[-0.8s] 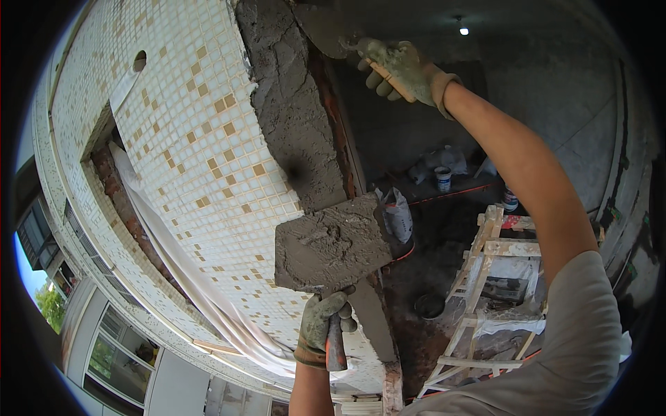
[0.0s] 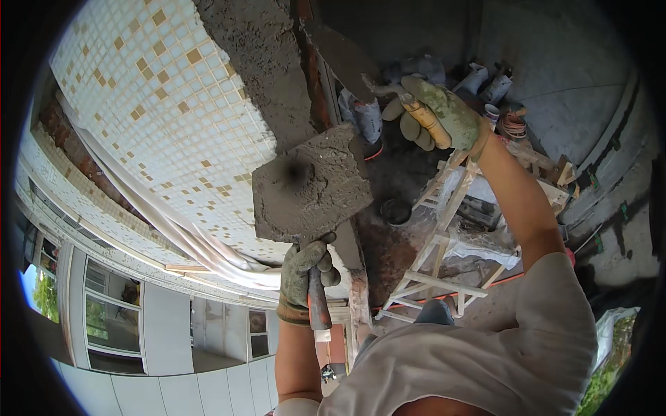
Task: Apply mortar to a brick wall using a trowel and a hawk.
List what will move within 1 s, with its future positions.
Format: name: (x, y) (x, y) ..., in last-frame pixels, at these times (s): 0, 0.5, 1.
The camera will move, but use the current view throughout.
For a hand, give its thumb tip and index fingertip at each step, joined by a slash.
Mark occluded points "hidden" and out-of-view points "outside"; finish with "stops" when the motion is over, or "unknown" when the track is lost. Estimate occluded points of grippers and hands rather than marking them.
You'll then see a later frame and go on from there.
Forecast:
square hawk loaded with mortar: (311, 189) (353, 220) (398, 245)
pointed trowel with wooden handle: (368, 81) (460, 192) (430, 234)
left hand: (319, 246)/(330, 237) (367, 267)/(373, 262) (396, 290)/(396, 290)
right hand: (413, 90)/(392, 111) (485, 222)/(473, 216) (464, 247)/(460, 235)

